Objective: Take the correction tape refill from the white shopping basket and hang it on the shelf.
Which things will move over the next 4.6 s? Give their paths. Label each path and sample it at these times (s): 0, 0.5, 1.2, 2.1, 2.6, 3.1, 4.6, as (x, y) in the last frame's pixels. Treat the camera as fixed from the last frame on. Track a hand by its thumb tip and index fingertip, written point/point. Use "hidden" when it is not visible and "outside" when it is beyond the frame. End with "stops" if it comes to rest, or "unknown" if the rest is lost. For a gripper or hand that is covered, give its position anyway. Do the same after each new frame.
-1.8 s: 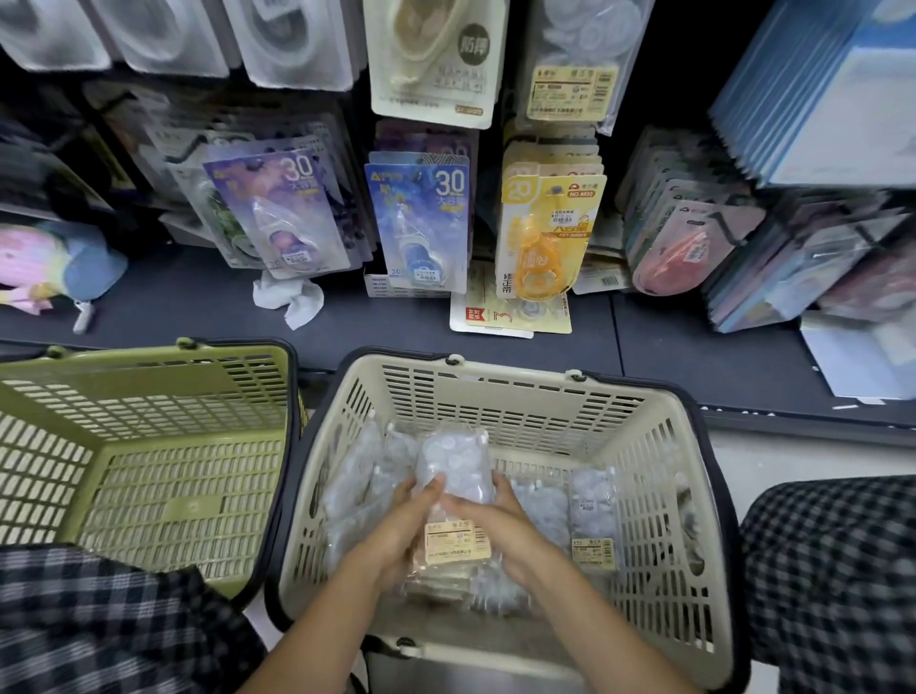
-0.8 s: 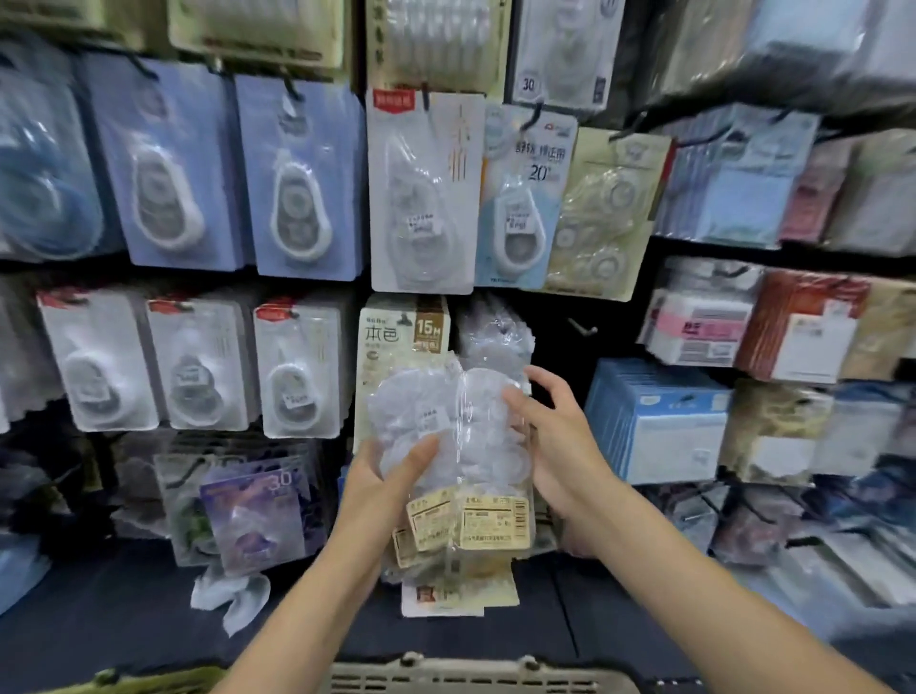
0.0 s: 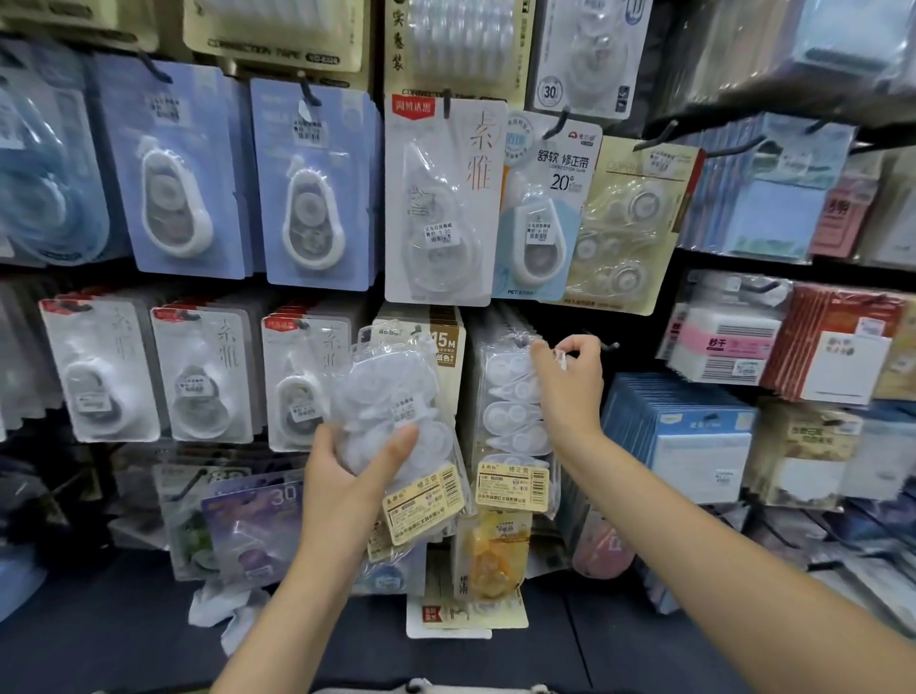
clear correction tape refill pack: (514, 425) (521, 399) hidden hidden hidden hidden hidden
clear correction tape refill pack: (401, 441) (456, 454) (620, 429) hidden hidden hidden hidden
clear correction tape refill pack: hidden hidden (511, 466) (600, 437) (599, 451) (604, 427) hidden
clear correction tape refill pack: hidden hidden hidden hidden hidden (528, 451) (598, 417)
left hand: (422, 430)/(373, 409) (484, 441)/(437, 420) (516, 404)/(471, 416) (610, 388)/(535, 414) (556, 392)/(551, 436) (507, 396)/(496, 439) (506, 376)/(511, 421)
right hand: (537, 343)/(554, 351) (540, 340)/(553, 338) (634, 338)/(633, 363) (618, 352)/(621, 353) (624, 369)/(620, 374) (625, 350)/(620, 367) (618, 347)/(613, 361)

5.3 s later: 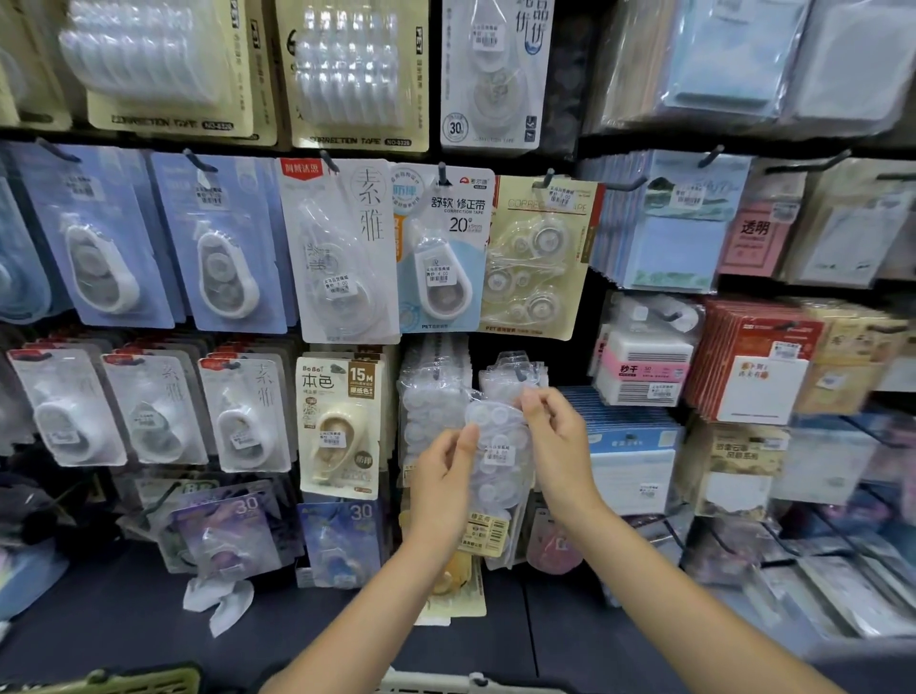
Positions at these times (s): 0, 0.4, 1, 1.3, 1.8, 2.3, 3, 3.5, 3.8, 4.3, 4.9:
clear correction tape refill pack: (491, 472) (512, 449) (509, 423) (516, 414) (516, 414) (516, 414) (516, 414) (516, 414) (516, 414) (516, 414) hidden
clear correction tape refill pack: hidden hidden hidden hidden outside outside outside outside outside (479, 592) (515, 448)
clear correction tape refill pack: hidden hidden hidden hidden hidden hidden hidden hidden hidden (416, 586) (404, 506)
left hand: (475, 423)/(467, 465) (464, 434)/(450, 412) (466, 452)/(450, 408) (441, 498)/(436, 476) outside outside outside outside outside (431, 568)/(436, 550) (402, 484)/(386, 457)
right hand: (524, 390)/(509, 405) (545, 373)/(537, 395) (533, 365)/(527, 381) (555, 401)/(556, 388) outside outside outside outside outside/(452, 649) (500, 508)/(505, 510) (539, 371)/(540, 387)

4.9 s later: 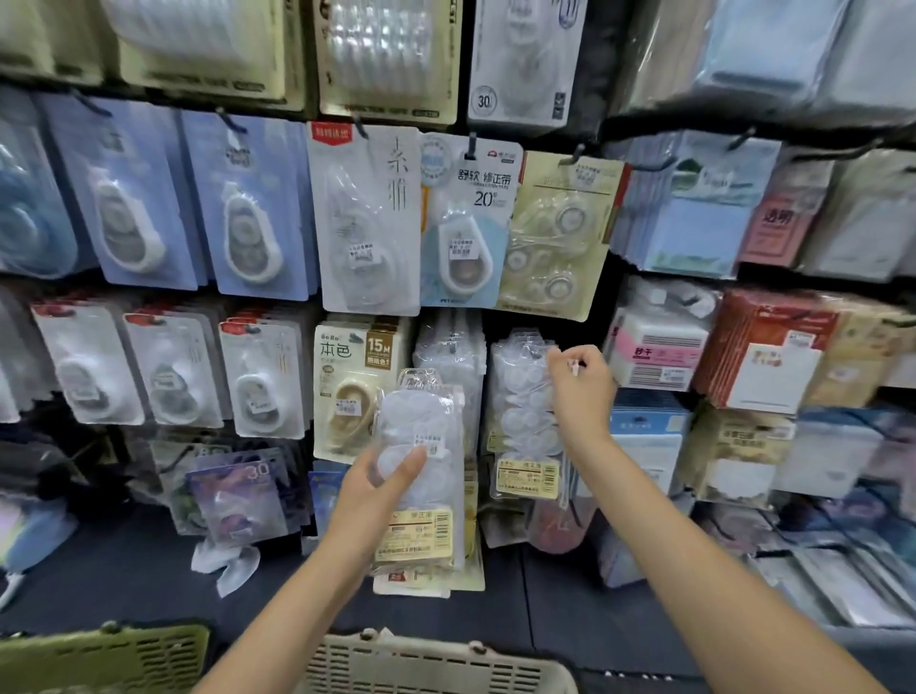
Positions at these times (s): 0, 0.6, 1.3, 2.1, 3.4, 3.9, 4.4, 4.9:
clear correction tape refill pack: (530, 422) (522, 398) hidden hidden hidden hidden hidden hidden
clear correction tape refill pack: (419, 472) (456, 449) (521, 456) (525, 410) hidden hidden hidden hidden
clear correction tape refill pack: hidden hidden (461, 463) (455, 452) (527, 431) (532, 395) hidden hidden
clear correction tape refill pack: hidden hidden hidden hidden (433, 442) (475, 448) (530, 438) (521, 408)
left hand: (420, 449)/(401, 426) (469, 419)/(442, 408) (468, 423)/(469, 433) (452, 413)/(444, 409) (421, 402)/(424, 423) (466, 407)/(467, 429) (479, 419)/(472, 390) (469, 452)/(464, 420)
right hand: (554, 350)/(555, 365) (555, 343)/(563, 346) (544, 375)/(542, 379) (549, 352)/(548, 361) (552, 358)/(551, 374) (555, 342)/(558, 344) (558, 357)/(553, 373) (551, 366)/(560, 369)

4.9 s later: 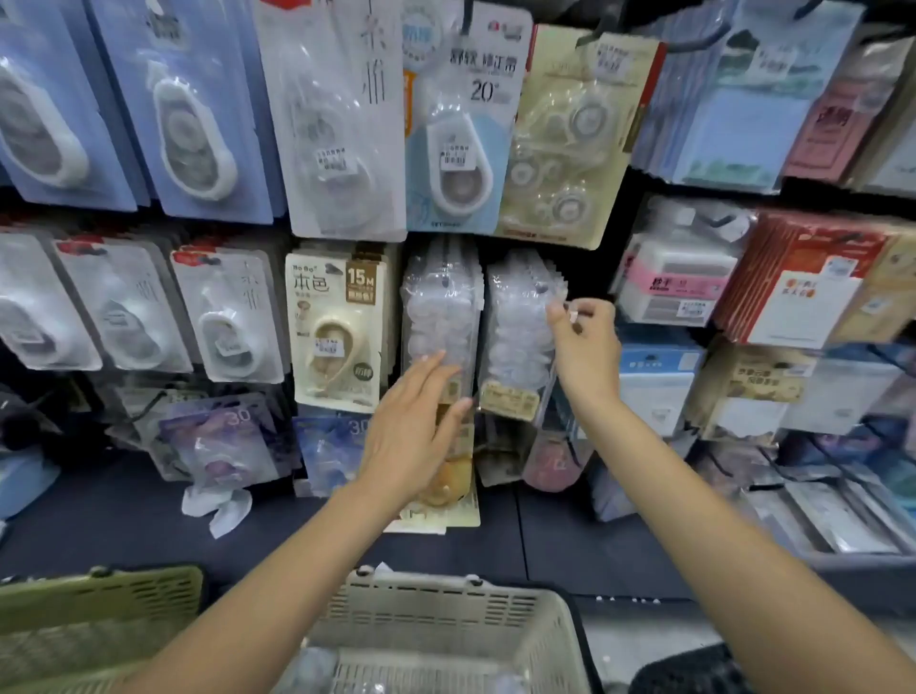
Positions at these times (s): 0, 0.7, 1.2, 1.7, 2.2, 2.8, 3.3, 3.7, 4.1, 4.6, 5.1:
clear correction tape refill pack: hidden outside outside outside outside outside outside outside (425, 584) (543, 396) (531, 367)
clear correction tape refill pack: hidden hidden hidden hidden hidden hidden hidden hidden hidden (429, 413) (425, 393)
left hand: (465, 396)/(460, 361) outside outside outside outside outside outside (363, 672)/(338, 658) (429, 540)/(418, 518) (427, 375)/(371, 331) (428, 344)/(371, 312)
right hand: (557, 301)/(566, 305) outside outside outside outside outside outside outside/(407, 643) (443, 504)/(473, 497) (577, 296)/(577, 321) (555, 287)/(558, 315)

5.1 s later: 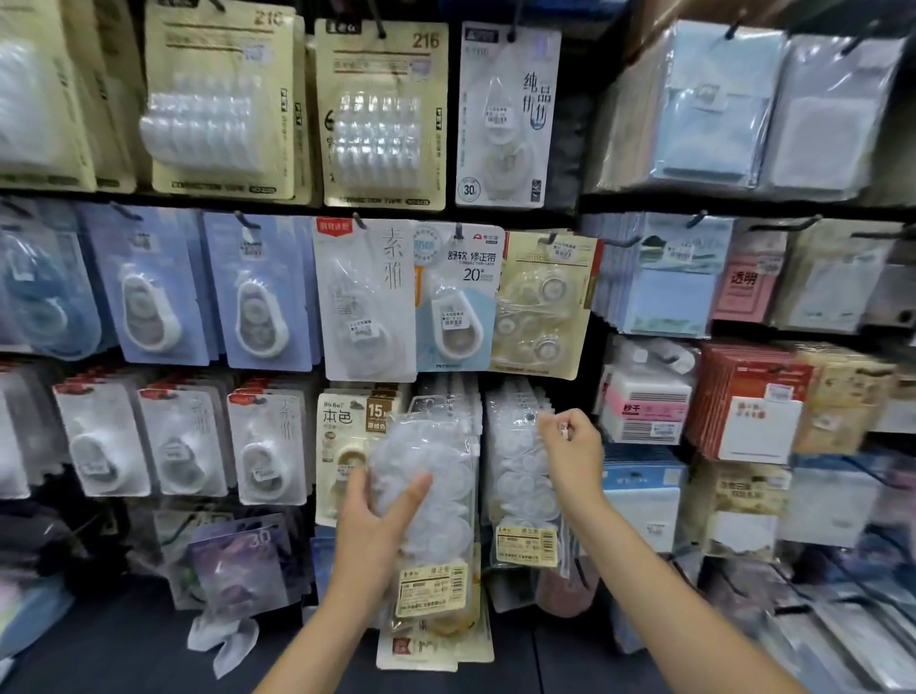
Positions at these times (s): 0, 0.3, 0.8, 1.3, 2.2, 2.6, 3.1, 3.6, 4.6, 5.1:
clear correction tape refill pack: (525, 486) (520, 469) hidden hidden hidden hidden hidden hidden hidden hidden
clear correction tape refill pack: (432, 515) (445, 518) (472, 530) (532, 495) (519, 446) hidden hidden hidden hidden hidden
clear correction tape refill pack: hidden hidden hidden (421, 509) (446, 511) (488, 526) (522, 493) (515, 448) hidden hidden
clear correction tape refill pack: hidden hidden hidden hidden hidden hidden (421, 530) (448, 522) (524, 489) (521, 445)
clear correction tape refill pack: hidden hidden hidden hidden hidden hidden hidden hidden (432, 522) (467, 515)
left hand: (433, 475)/(387, 442) (441, 478)/(404, 446) (471, 477)/(440, 467) (406, 475)/(384, 463) (442, 477)/(431, 476) (454, 480)/(458, 500) (411, 480)/(401, 471) (439, 468)/(434, 492) (409, 460)/(418, 485) (450, 453)/(449, 488)
right hand: (542, 414)/(547, 437) (534, 404)/(539, 423) (491, 450)/(497, 461) (548, 412)/(554, 433) (548, 409)/(557, 407) (516, 438)/(515, 449) (540, 417)/(539, 436) (540, 402)/(542, 408) (545, 415)/(542, 430) (544, 414)/(548, 411)

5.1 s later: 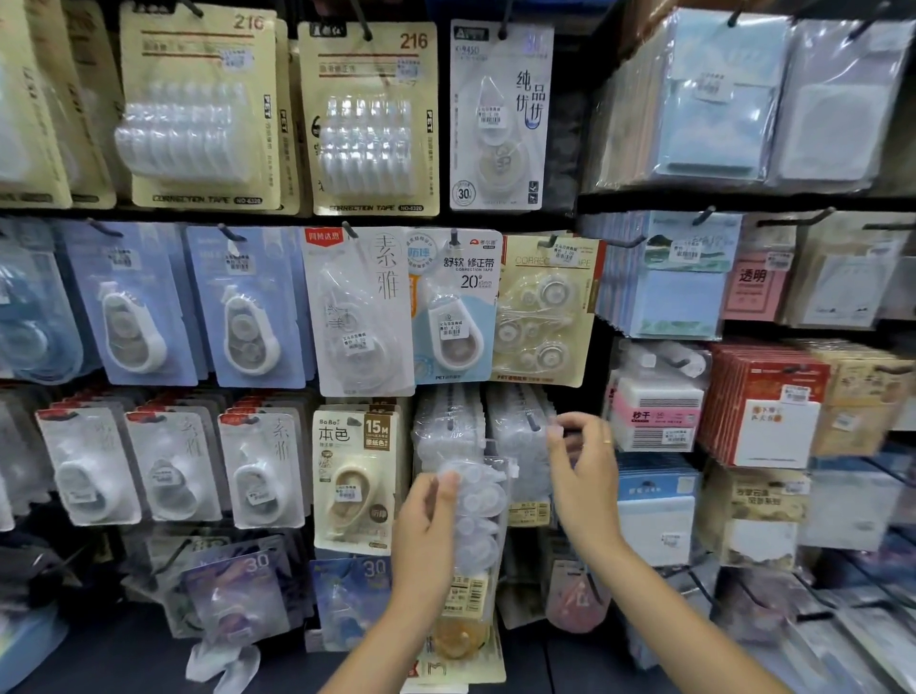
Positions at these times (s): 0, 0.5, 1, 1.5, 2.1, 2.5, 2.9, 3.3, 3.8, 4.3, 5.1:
clear correction tape refill pack: (472, 532) (521, 514) (524, 479) (532, 480) stops
left hand: (452, 471)/(453, 507) (483, 483)/(475, 463) (476, 505)/(459, 460) outside outside outside outside outside outside outside outside
right hand: (550, 425)/(554, 421) (554, 424)/(554, 444) (546, 415)/(550, 427) outside outside outside outside outside outside outside outside

